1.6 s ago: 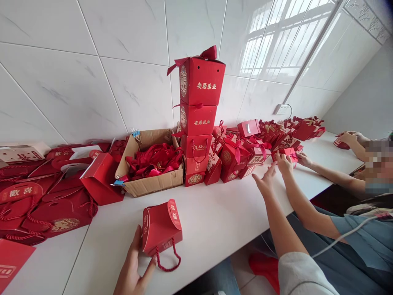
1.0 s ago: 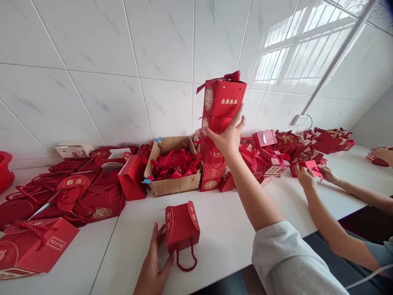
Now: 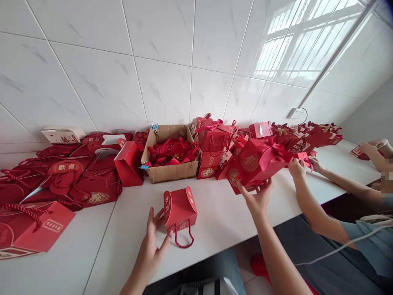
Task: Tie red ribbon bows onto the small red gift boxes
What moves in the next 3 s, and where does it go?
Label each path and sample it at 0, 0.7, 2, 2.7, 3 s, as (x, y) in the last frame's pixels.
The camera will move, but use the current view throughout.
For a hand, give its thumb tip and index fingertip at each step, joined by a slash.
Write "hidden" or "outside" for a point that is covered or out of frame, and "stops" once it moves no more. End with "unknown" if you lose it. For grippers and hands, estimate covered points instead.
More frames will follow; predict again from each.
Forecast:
stack of two red gift boxes with bows: (255, 164) (242, 175) stops
red box with rope loop: (214, 143) (214, 143) (259, 184) stops
left hand: (169, 230)/(151, 208) (169, 228)/(152, 207) (168, 228)/(151, 208) (165, 231)/(157, 212) (169, 223)/(172, 209)
right hand: (238, 183)/(264, 171) (230, 175)/(269, 162) (251, 189)/(272, 177) (222, 216)/(221, 202) (189, 231)/(197, 201)

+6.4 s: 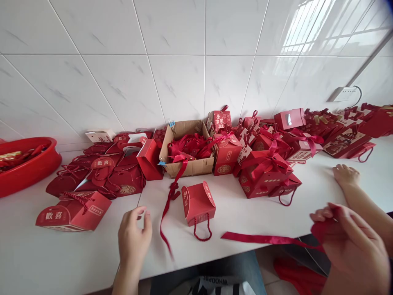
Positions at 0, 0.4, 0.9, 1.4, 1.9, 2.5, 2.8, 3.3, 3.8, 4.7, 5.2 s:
small red gift box with rope handle: (198, 203) (201, 202) (203, 209) (204, 209) (201, 209) (199, 210) (197, 212) (197, 212) (198, 211) stops
red satin ribbon: (289, 241) (253, 232) (261, 233) (261, 234) (234, 226) (195, 194) (190, 199) (187, 199) (183, 198) (202, 201) (204, 200)
left hand: (149, 213)/(148, 211) (197, 202)/(197, 190) (192, 207)/(205, 199) (201, 203)/(205, 206) (190, 197)/(196, 197) (179, 205)/(177, 202) (176, 206)/(173, 202) (177, 207)/(173, 203) (176, 192)/(175, 196) (177, 211)/(173, 233) (176, 213)/(177, 233)
right hand: (331, 192)/(320, 193) (220, 189)/(221, 187) (214, 195)/(216, 195) (211, 198)/(212, 196) (207, 195)/(202, 196) (200, 194)/(200, 201) (197, 201)/(197, 208) (194, 200)/(194, 209) (204, 191)/(201, 188) (235, 209)/(234, 209) (248, 202)/(247, 198)

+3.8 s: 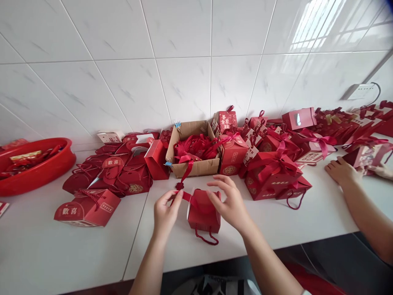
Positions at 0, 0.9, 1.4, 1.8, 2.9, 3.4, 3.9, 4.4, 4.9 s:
red satin ribbon: (189, 197) (207, 201) (210, 200) (213, 201) (208, 201) (206, 201) (205, 201) (201, 204) (203, 204)
left hand: (182, 192)/(181, 195) (183, 210)/(179, 232) (182, 212)/(183, 231) (180, 200)/(187, 197) (158, 202)/(155, 208) (149, 205)/(148, 210) (140, 190)/(137, 197) (161, 176)/(162, 173) (195, 161)/(198, 160)
right hand: (209, 191)/(207, 189) (241, 211)/(240, 211) (254, 204)/(253, 200) (257, 202)/(261, 207) (256, 202)/(254, 200) (252, 207)/(254, 204) (265, 188)/(277, 182) (245, 164)/(246, 161) (229, 155)/(233, 166)

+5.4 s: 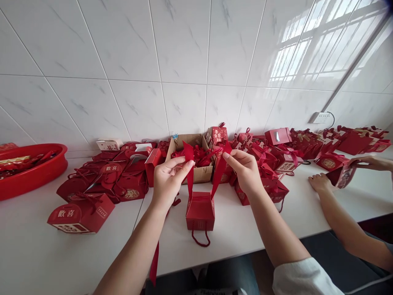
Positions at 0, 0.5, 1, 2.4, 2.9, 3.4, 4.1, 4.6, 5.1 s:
red satin ribbon: (202, 195) (203, 194) (201, 197) (214, 188) (212, 174) (212, 181) (210, 188) (211, 183) (205, 183)
left hand: (194, 165)/(191, 161) (190, 161)/(188, 164) (190, 163)/(186, 161) (216, 168)/(207, 166) (206, 160)/(200, 159) (208, 175)/(209, 179) (200, 169)/(203, 180) (204, 178)/(206, 179) (205, 178)/(204, 191)
right hand: (225, 155)/(227, 163) (225, 155)/(227, 163) (226, 159)/(229, 166) (215, 163)/(212, 168) (216, 163)/(213, 165) (216, 172)/(209, 176) (217, 178)/(206, 183) (220, 175)/(208, 179) (212, 178)/(205, 181)

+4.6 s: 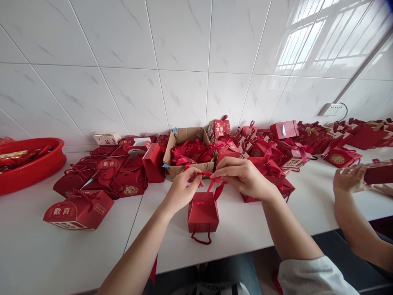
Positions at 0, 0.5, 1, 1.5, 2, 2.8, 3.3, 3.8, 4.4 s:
red satin ribbon: (212, 182) (205, 183) (207, 176) (205, 177) (204, 178) (205, 189) (205, 200) (204, 206) (204, 206)
left hand: (205, 176)/(206, 177) (206, 177)/(205, 191) (190, 186)/(192, 175) (182, 185)/(184, 176) (178, 188)/(181, 177) (154, 188)/(166, 182) (144, 211)/(150, 202) (136, 222)/(148, 216) (143, 219)/(143, 210)
right hand: (222, 174)/(209, 179) (214, 176)/(205, 179) (232, 172)/(228, 171) (228, 173)/(224, 176) (229, 172)/(224, 175) (246, 187)/(243, 189) (256, 204)/(256, 207) (257, 211)/(258, 215) (257, 211)/(259, 213)

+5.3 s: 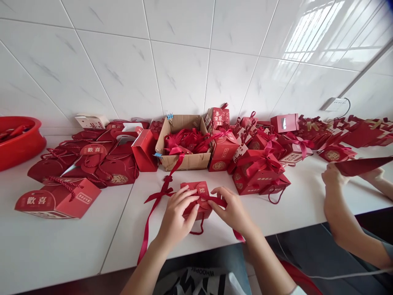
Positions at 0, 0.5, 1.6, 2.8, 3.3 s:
small red gift box with rope handle: (198, 201) (200, 207) (202, 211) (199, 211) (199, 212)
red satin ribbon: (208, 199) (208, 200) (211, 203) (204, 206) (204, 207)
left hand: (195, 205)/(200, 199) (197, 215)/(202, 210) (203, 211)/(203, 214) (187, 199)/(182, 198) (189, 199)/(182, 211)
right hand: (211, 202)/(211, 196) (211, 200)/(215, 208) (219, 205)/(218, 207) (205, 206)/(200, 209) (208, 207)/(202, 210)

